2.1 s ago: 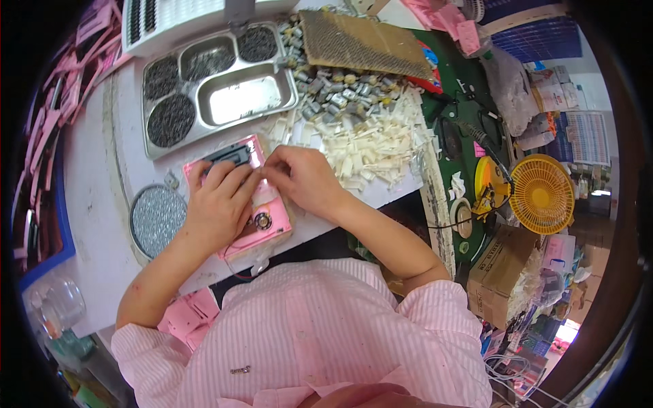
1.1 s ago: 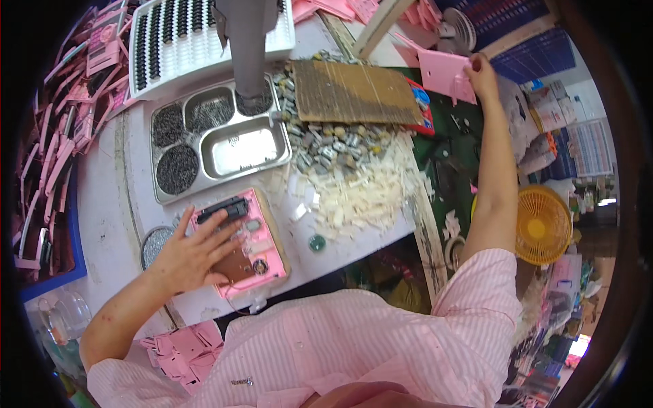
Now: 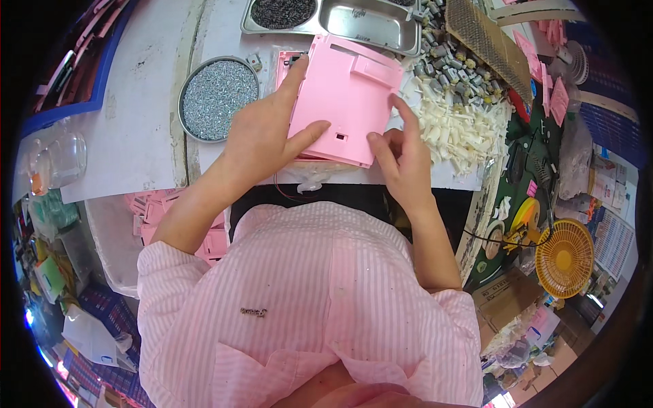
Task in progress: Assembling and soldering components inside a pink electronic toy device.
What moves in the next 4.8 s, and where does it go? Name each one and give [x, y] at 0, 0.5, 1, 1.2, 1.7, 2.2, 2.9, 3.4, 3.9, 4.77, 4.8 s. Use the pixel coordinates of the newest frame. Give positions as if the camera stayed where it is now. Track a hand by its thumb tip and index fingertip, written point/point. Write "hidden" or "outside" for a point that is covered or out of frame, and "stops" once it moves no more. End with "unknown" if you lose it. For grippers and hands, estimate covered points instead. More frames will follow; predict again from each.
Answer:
open pink toy housing with circuit board: [290, 87] [319, 110] stops
pink plastic back cover: [345, 102] [320, 106] stops
gray electric screwdriver: hidden hidden outside outside [508, 117] [492, 127] [486, 182] [507, 196] [513, 160] [518, 161] [518, 162]
left hand: [323, 125]/[299, 60] [289, 136]/[273, 100] [237, 98]/[231, 92] [237, 94]/[228, 93] [319, 134]/[314, 128] [282, 109]/[276, 102] [289, 124]/[272, 125] [344, 164]/[345, 158] [296, 103]/[289, 94] [335, 144]/[338, 137] [337, 146]/[340, 137]
right hand: [370, 138]/[394, 98] [348, 125]/[344, 91] unknown

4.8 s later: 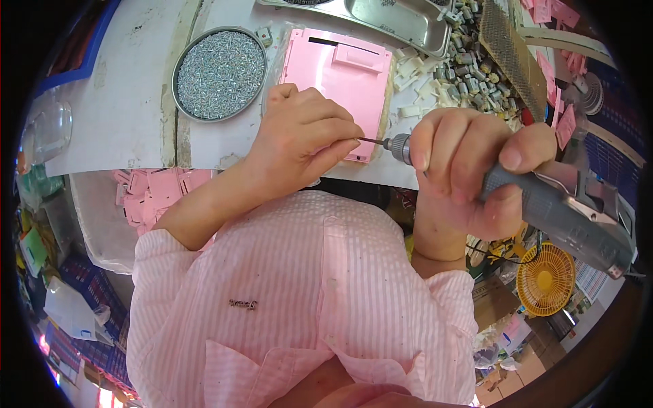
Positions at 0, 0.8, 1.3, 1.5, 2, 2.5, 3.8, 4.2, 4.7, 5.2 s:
gray electric screwdriver: [531, 202] [514, 54] [545, 100] [518, 95] outside outside [467, 14] [491, 90] [428, 138] [366, 184]
left hand: [346, 144]/[352, 137] [222, 69]/[215, 69] [320, 100]/[316, 97] [321, 103]/[316, 98] [238, 77]/[235, 74] [274, 76]/[266, 71] [271, 82]/[257, 81] [285, 108]/[285, 101] [243, 95]/[233, 52] [304, 65]/[306, 36]
right hand: [513, 214]/[516, 158] [459, 24]/[469, 21] [521, 72]/[501, 13] [453, 61]/outside outside outside [278, 16]/outside [328, 61]/[284, 2] [286, 160]/[309, 101] [254, 173]/[271, 152]

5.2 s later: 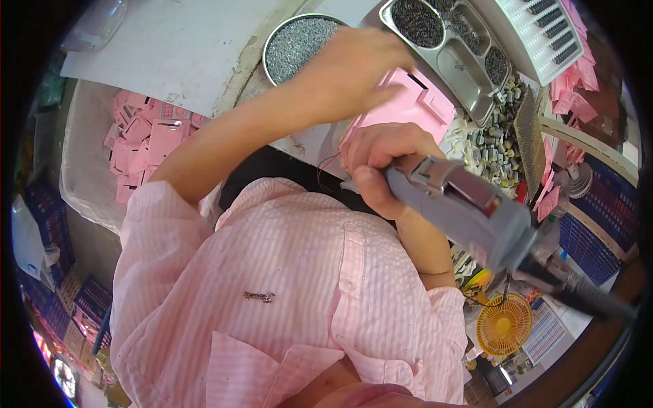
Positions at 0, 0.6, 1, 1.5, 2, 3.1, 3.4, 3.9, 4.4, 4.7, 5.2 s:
open pink toy housing with circuit board: [400, 122] [141, 183] hidden hidden hidden hidden hidden hidden hidden hidden hidden
pink plastic back cover: [401, 116] [139, 180] hidden hidden hidden hidden hidden hidden hidden hidden hidden
gray electric screwdriver: [459, 207] [559, 212] [544, 142] [538, 190] [564, 141] stops
left hand: [394, 90]/[407, 69] [129, 150]/[126, 134] outside unknown
right hand: [348, 166]/[377, 155] [566, 243]/[568, 201] [523, 152]/[562, 121] [515, 179]/[555, 162] [525, 171]/[533, 158] [424, 145]/[431, 142] [402, 189]/[417, 152] [391, 206]/[401, 181] [360, 182]/[371, 157] [339, 163]/[350, 151] [511, 141]/[511, 137]

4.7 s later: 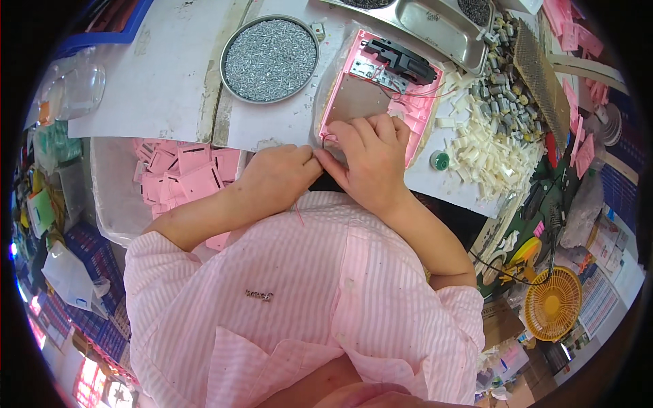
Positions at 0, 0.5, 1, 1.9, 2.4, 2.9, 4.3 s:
left hand: [312, 178]/[310, 169] [324, 151]/[328, 137] [327, 159]/[331, 146] [328, 150]/[331, 137] [327, 150]/[332, 137] [321, 150]/[327, 138] [435, 19]/[434, 13]
right hand: [328, 151]/[334, 136] [516, 84]/[514, 79] unknown

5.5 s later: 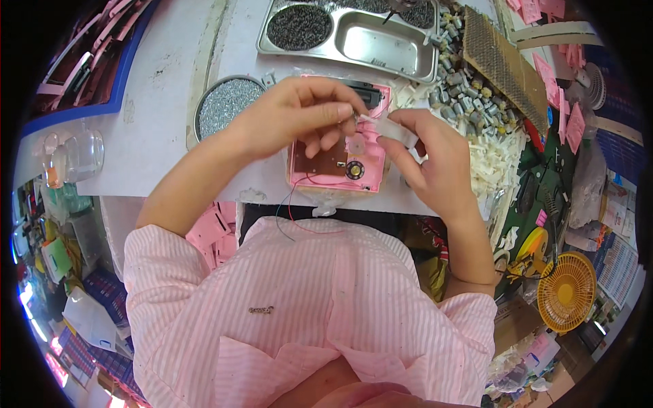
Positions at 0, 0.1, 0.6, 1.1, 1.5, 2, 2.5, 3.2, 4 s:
white plastic latch piece: [393, 131] [383, 143] [420, 191] [373, 148] [367, 146] stops
small silver motor: hidden hidden hidden hidden hidden hidden [434, 97] [451, 170] [430, 182]
left hand: [348, 106]/[359, 113] [343, 125]/[355, 131] [351, 166]/[356, 148] [339, 188]/[353, 162] [340, 192]/[347, 152] [343, 201]/[364, 150] [354, 172]/[364, 132] [464, 127]/[460, 116] [489, 82]/[491, 74]
right hand: [382, 138]/[396, 110] [375, 156]/[385, 131] [410, 211]/[406, 176] [386, 159]/[387, 143] [377, 157]/[377, 143] [431, 117]/[434, 105] [427, 111]/[432, 95] [448, 182]/[455, 172] [431, 194]/[436, 170]

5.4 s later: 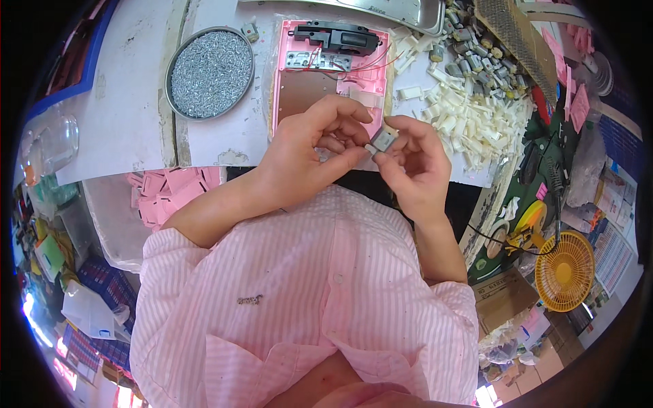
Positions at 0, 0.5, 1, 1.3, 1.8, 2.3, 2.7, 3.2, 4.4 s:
small silver motor: [383, 140] [377, 152] [367, 158] [409, 114] [387, 87] [452, 99] [370, 73] [362, 86] hidden
left hand: [360, 150]/[366, 117] [348, 153]/[353, 138] [343, 153]/[347, 143] [359, 80]/[358, 58] [315, 77]/[315, 69] [363, 95]/[365, 88] [311, 65]/[310, 60] [338, 51]/[332, 46] [314, 79]/[314, 65]
right hand: [375, 157]/[385, 115] [379, 161]/[382, 137] [366, 170]/[371, 153] [407, 129]/[413, 106] [394, 98]/[398, 75] [444, 110]/[455, 94] [378, 83]/[381, 66] [351, 89]/[358, 73] [338, 79]/[340, 70]

